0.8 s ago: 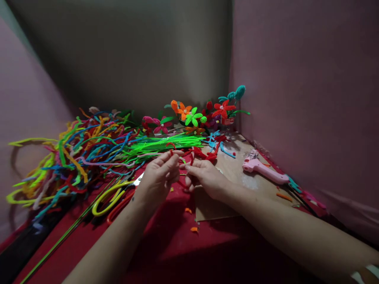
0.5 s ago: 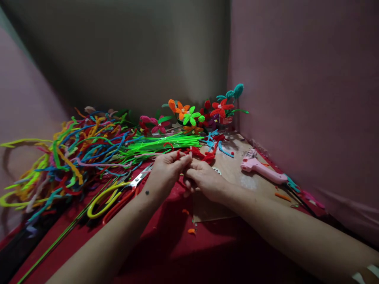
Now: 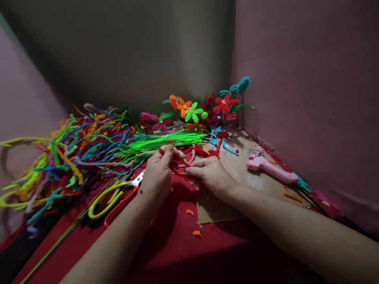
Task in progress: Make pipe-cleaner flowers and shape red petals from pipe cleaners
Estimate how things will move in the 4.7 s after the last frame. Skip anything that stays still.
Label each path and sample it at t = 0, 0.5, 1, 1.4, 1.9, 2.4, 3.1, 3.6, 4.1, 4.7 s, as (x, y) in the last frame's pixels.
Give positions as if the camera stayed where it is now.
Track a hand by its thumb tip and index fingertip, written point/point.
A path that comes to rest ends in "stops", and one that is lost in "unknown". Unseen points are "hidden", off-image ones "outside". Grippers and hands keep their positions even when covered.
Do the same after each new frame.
red pipe cleaner: (176, 164) (177, 170) (183, 159) (184, 159) (184, 156) (181, 156) (178, 157) (175, 154) (178, 156) (180, 157)
left hand: (175, 145)/(180, 155) (170, 144)/(173, 155) (160, 145)/(166, 148) (188, 168)/(191, 160) (193, 165)/(193, 164) (191, 162)/(192, 163) (180, 153)/(183, 157) (177, 150)/(180, 153) (181, 154)/(183, 157) (184, 155)/(186, 159)
right hand: (184, 169)/(189, 177) (180, 182)/(188, 191) (190, 162)/(192, 167) (191, 161)/(191, 167) (189, 161)/(182, 158) (187, 165)/(185, 162) (188, 175)/(190, 184) (184, 171)/(183, 177) (187, 164)/(184, 169) (187, 168)/(184, 169)

